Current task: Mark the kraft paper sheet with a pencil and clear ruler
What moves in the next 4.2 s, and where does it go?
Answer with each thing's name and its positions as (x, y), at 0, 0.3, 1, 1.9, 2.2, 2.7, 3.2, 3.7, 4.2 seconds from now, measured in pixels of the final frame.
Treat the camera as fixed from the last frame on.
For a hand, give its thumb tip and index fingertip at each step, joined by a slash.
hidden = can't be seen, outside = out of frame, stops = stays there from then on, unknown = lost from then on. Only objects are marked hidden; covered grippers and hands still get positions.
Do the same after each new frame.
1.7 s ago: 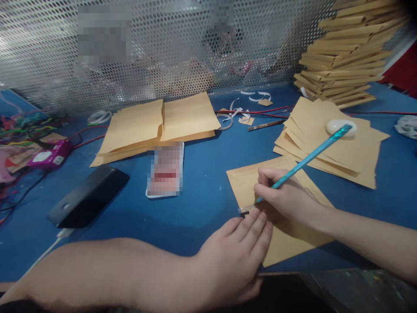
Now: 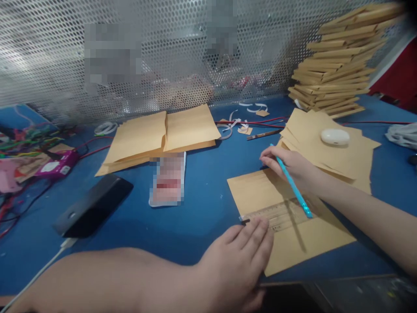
turquoise pencil: (293, 185) (305, 186) (280, 178) (275, 175) (280, 173) (339, 185) (329, 199) (326, 195) (328, 209)
clear plastic ruler: (280, 217) (281, 217) (283, 219) (286, 225) (286, 225) (286, 225) (283, 227) stops
kraft paper sheet: (287, 213) (288, 212) (278, 188) (279, 186) (279, 187) (274, 187) stops
right hand: (261, 160)/(261, 163) (262, 170)/(260, 167) (267, 160)/(257, 161) (263, 159)/(258, 156) (264, 156)/(261, 154) (267, 170)/(260, 185) (252, 199)/(264, 218) (251, 194)/(262, 215) (250, 204)/(260, 204)

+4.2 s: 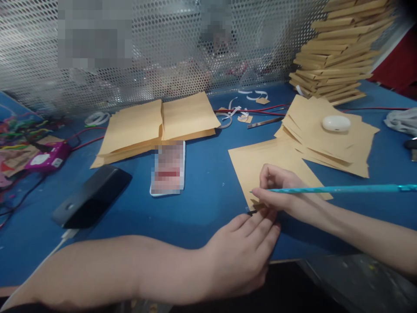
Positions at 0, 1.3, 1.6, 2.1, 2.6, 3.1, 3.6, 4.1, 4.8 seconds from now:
turquoise pencil: (332, 190) (309, 173) (309, 173) (309, 173) (309, 172) (309, 174) (309, 174) (312, 170) (311, 170)
right hand: (253, 190)/(263, 189) (253, 193)/(268, 198) (252, 192)/(268, 199) (252, 191)/(268, 199) (252, 192)/(268, 199) (253, 194)/(267, 200) (255, 194)/(268, 199) (259, 192)/(271, 197) (260, 193)/(272, 196)

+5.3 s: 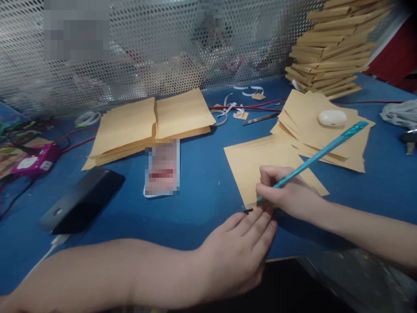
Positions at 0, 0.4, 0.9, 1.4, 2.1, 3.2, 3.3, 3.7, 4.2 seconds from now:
turquoise pencil: (310, 162) (305, 162) (305, 161) (303, 157) (302, 157) (336, 167) (336, 178) (330, 194) (268, 175)
clear plastic ruler: (279, 210) (278, 210) (279, 209) (279, 209) (279, 210) (278, 198) (276, 195) (279, 196) (274, 195)
right hand: (259, 188)/(272, 191) (258, 188)/(271, 191) (259, 188)/(270, 191) (263, 185)/(277, 187) (262, 185)/(276, 187) (265, 162)/(274, 177) (265, 168)/(276, 180) (261, 169)/(267, 174) (233, 167)/(234, 169)

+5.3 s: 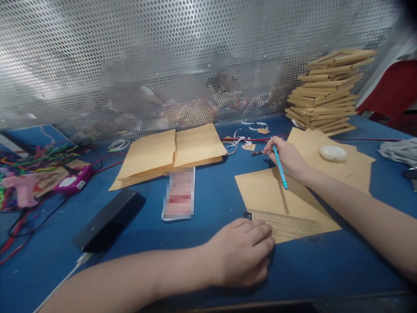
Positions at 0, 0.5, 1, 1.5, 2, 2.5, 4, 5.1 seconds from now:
turquoise pencil: (280, 165) (302, 165) (319, 175) (282, 181) (279, 181) (274, 181) (287, 169) (273, 184)
clear plastic ruler: (282, 227) (270, 223) (244, 210) (243, 203) (242, 201) (246, 206) (241, 204) (241, 203)
left hand: (270, 260)/(275, 241) (273, 262)/(264, 226) (267, 243)/(243, 200) (253, 222)/(241, 188) (252, 219)/(236, 182) (257, 214)/(234, 167) (253, 210)/(235, 179) (255, 213)/(238, 178)
right hand: (268, 156)/(268, 154) (268, 152)/(277, 152) (266, 159)/(259, 180) (256, 175)/(254, 178) (256, 174)/(250, 181) (252, 171)/(246, 176) (266, 160)/(259, 170) (253, 179)/(257, 184)

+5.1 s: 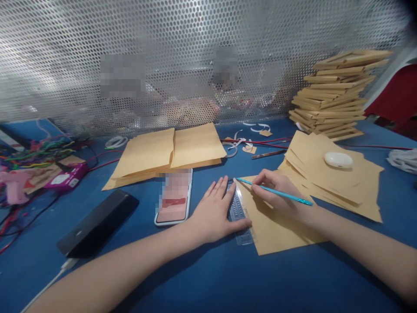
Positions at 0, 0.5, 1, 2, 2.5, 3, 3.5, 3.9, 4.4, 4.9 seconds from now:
turquoise pencil: (274, 191) (274, 192) (274, 192) (273, 191) (273, 192) (273, 191) (298, 197) (322, 186) (304, 201) (302, 204)
clear plastic ruler: (239, 210) (239, 210) (238, 210) (238, 209) (238, 209) (238, 209) (239, 210) (241, 218) (244, 230) hidden
right hand: (253, 185)/(257, 190) (254, 187)/(257, 191) (252, 186)/(256, 189) (251, 186)/(257, 191) (251, 187)/(257, 191) (252, 186)/(256, 189) (267, 208)/(272, 208) (280, 187)/(277, 186) (266, 203)/(270, 205) (264, 206)/(268, 209)

